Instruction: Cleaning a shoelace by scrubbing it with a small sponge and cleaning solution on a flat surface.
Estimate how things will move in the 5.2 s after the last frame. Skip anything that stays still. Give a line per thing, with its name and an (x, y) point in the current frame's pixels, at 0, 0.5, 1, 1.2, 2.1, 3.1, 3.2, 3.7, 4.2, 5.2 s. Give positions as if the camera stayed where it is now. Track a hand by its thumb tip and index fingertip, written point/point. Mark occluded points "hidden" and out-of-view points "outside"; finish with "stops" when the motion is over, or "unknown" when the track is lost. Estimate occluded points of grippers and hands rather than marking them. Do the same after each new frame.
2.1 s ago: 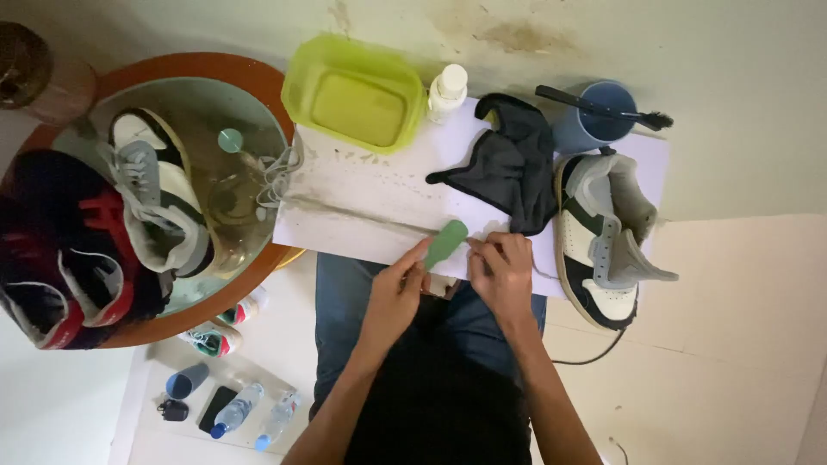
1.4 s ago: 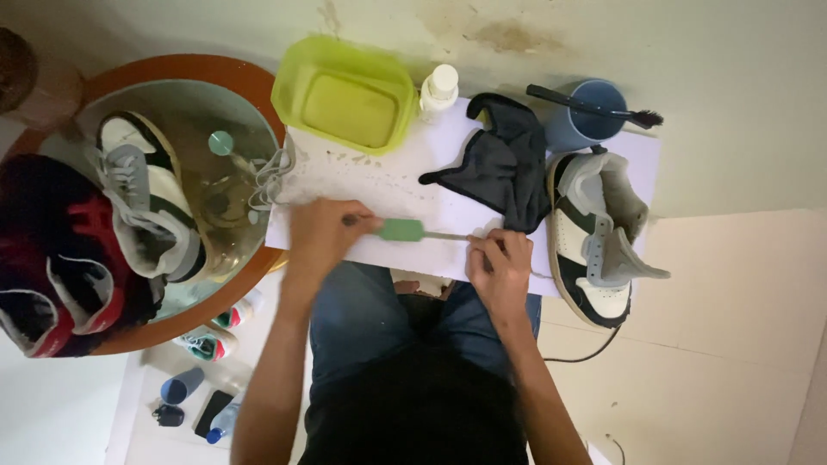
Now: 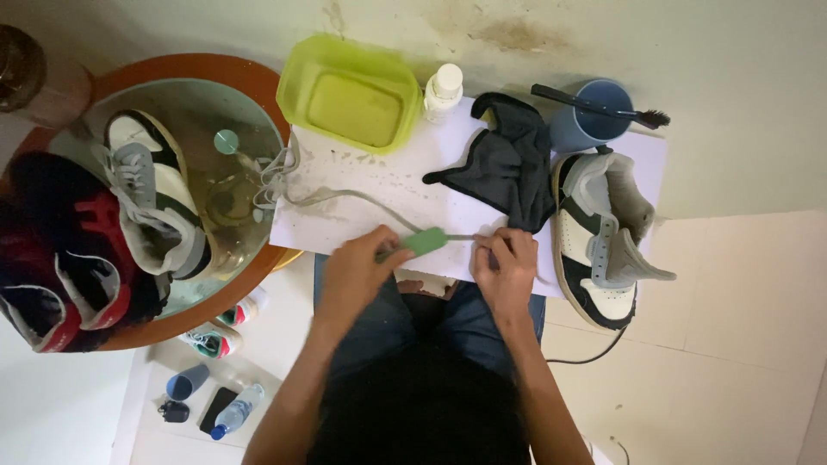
small green scrub brush: (421, 243) (389, 228) (417, 230) (382, 219) (360, 219) (415, 249) (416, 252) (410, 244) (437, 243) (410, 242)
grey shoelace: (385, 211) (376, 214) (379, 213) (368, 211) (384, 218) (383, 212) (381, 212) stops
left hand: (415, 253)/(397, 249) (379, 235)/(366, 235) (393, 253)/(399, 238) (365, 249)/(359, 226) (359, 249)/(356, 235) (394, 267)/(401, 254) (397, 268)/(400, 256) (410, 263)/(398, 246) (432, 262)/(425, 254) (409, 269)/(405, 256)
right hand: (490, 239)/(478, 241) (493, 237)/(480, 242) (492, 238)/(480, 243) (492, 239)/(479, 244) (492, 243)/(479, 249) (461, 211)/(415, 199) (466, 218)/(412, 210) (440, 208)/(399, 214) (472, 223)/(399, 215) (481, 232)/(396, 214)

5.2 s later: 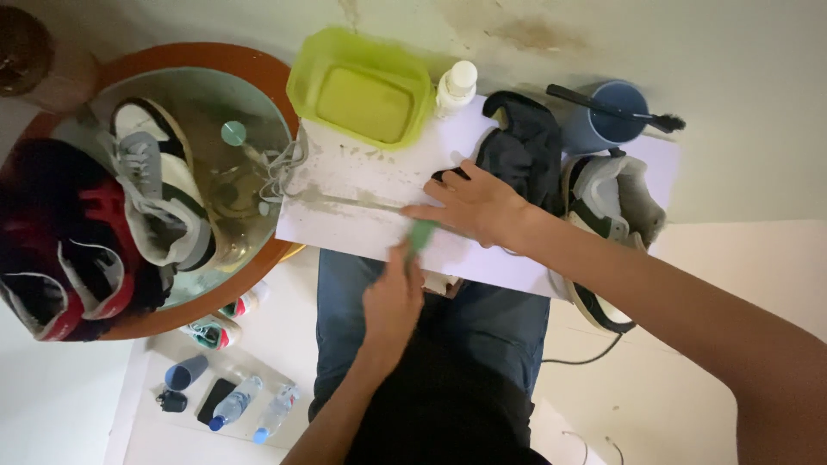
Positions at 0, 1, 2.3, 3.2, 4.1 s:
small green scrub brush: (417, 239) (456, 255) (411, 237) (433, 245) (453, 256)
left hand: (416, 265)/(412, 252) (447, 281)/(450, 257) (402, 269)/(399, 239) (426, 288)/(425, 262) (437, 284)/(440, 262)

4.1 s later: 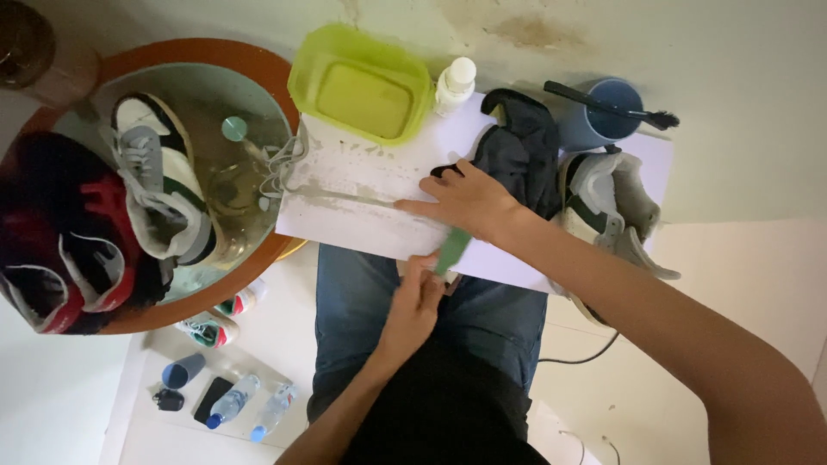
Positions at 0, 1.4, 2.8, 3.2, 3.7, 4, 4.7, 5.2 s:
small green scrub brush: (451, 251) (419, 235) (374, 213) (344, 204) (370, 207) (383, 214) (341, 203) (371, 202)
grey shoelace: (380, 203) (379, 204) (395, 206) (389, 205) (396, 205) (405, 213) (388, 209) (394, 210)
left hand: (435, 278)/(438, 256) (417, 265)/(427, 265) (359, 239)/(369, 245) (335, 246)/(346, 231) (349, 232)/(354, 209) (366, 239)/(369, 220) (320, 237)/(326, 212) (365, 245)/(368, 219)
right hand: (480, 216)/(396, 203) (476, 210)/(396, 204) (510, 250)/(442, 189) (506, 245)/(493, 215) (511, 256)/(514, 252) (542, 267)/(545, 269) (485, 236)/(480, 240) (489, 237)/(487, 234)

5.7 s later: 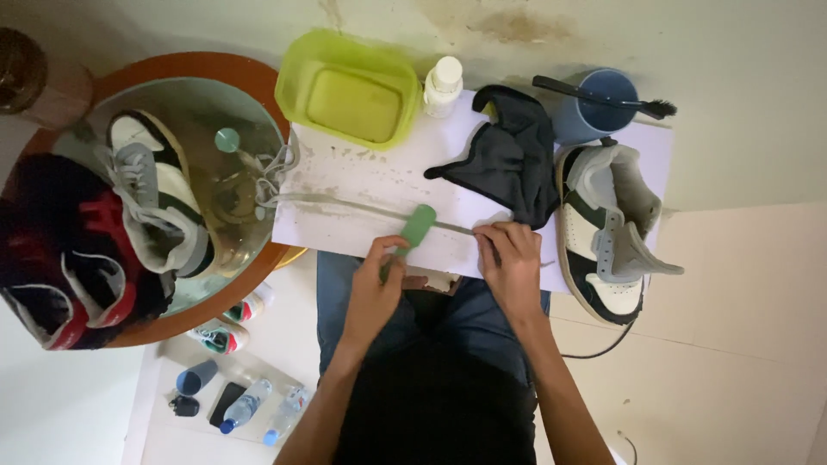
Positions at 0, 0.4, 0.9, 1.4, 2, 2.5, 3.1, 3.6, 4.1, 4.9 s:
small green scrub brush: (416, 229) (367, 215) (330, 202) (362, 90) (378, 101) (376, 93) (427, 201) (337, 209) (369, 217) (347, 208)
left hand: (396, 263)/(407, 248) (354, 249)/(362, 235) (327, 238)/(329, 218) (347, 102)/(349, 85) (356, 101)/(342, 105) (353, 79)/(349, 84) (407, 213)/(407, 197) (326, 238)/(317, 221) (367, 244)/(359, 225) (348, 240)/(335, 218)
right hand: (481, 234)/(475, 232) (487, 231)/(477, 228) (489, 231)/(477, 229) (488, 232)/(480, 225) (488, 232)/(480, 227) (486, 233)/(481, 225) (489, 230)/(478, 226) (488, 232)/(478, 224) (490, 232)/(484, 216) (490, 237)/(489, 213)

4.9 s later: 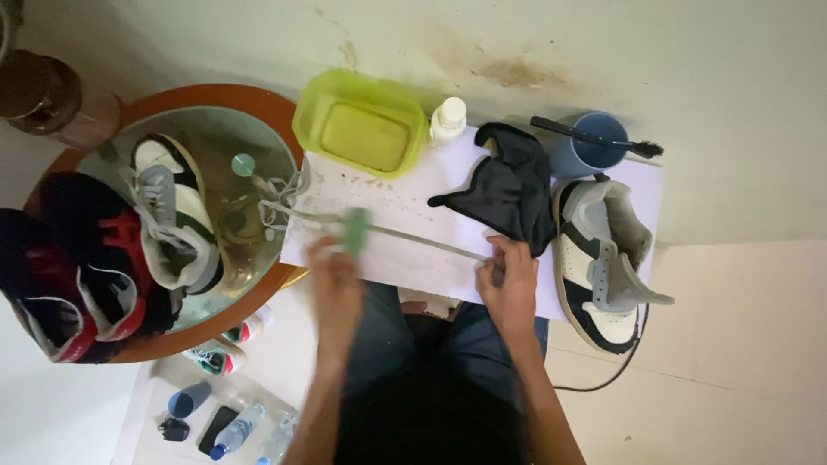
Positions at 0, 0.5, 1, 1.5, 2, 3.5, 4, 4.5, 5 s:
small green scrub brush: (354, 232) (339, 233) (377, 243) (442, 257) (453, 261) (341, 227) (393, 238) (451, 259) (469, 259)
left hand: (354, 263)/(343, 241) (328, 262)/(315, 241) (361, 263)/(362, 247) (434, 278)/(429, 257) (452, 281)/(446, 263) (341, 249)/(327, 243) (387, 257)/(382, 249) (449, 279)/(442, 259) (469, 280)/(462, 264)
right hand: (491, 265)/(490, 241) (491, 266)/(490, 240) (489, 263)/(477, 258) (491, 266)/(480, 252) (488, 266)/(479, 251) (492, 266)/(483, 246) (492, 266)/(485, 245) stops

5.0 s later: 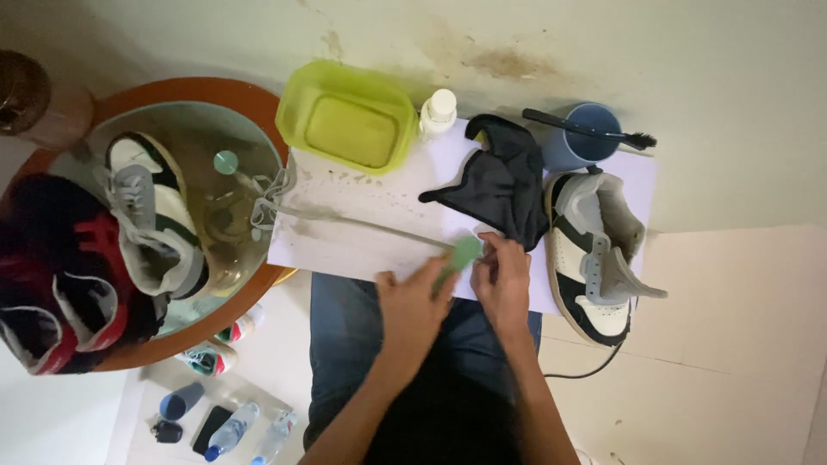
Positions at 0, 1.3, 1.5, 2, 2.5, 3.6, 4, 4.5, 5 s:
small green scrub brush: (461, 256) (441, 219) (434, 215) (435, 218) (432, 234) (383, 229) (331, 224) (372, 229) (408, 241)
grey shoelace: (376, 226) (379, 223) (379, 223) (379, 223) (380, 226) (368, 225) (378, 224) (393, 229) (377, 225)
left hand: (462, 277)/(455, 261) (440, 235)/(431, 222) (434, 231)/(425, 221) (433, 231)/(423, 228) (430, 250)/(423, 234) (375, 251)/(365, 246) (334, 244)/(317, 244) (372, 247)/(366, 230) (402, 258)/(393, 250)
right hand: (485, 263)/(482, 236) (434, 272)/(417, 262) (434, 277)/(423, 263) (429, 291)/(415, 267) (479, 252)/(472, 238) (480, 254)/(481, 229) stops

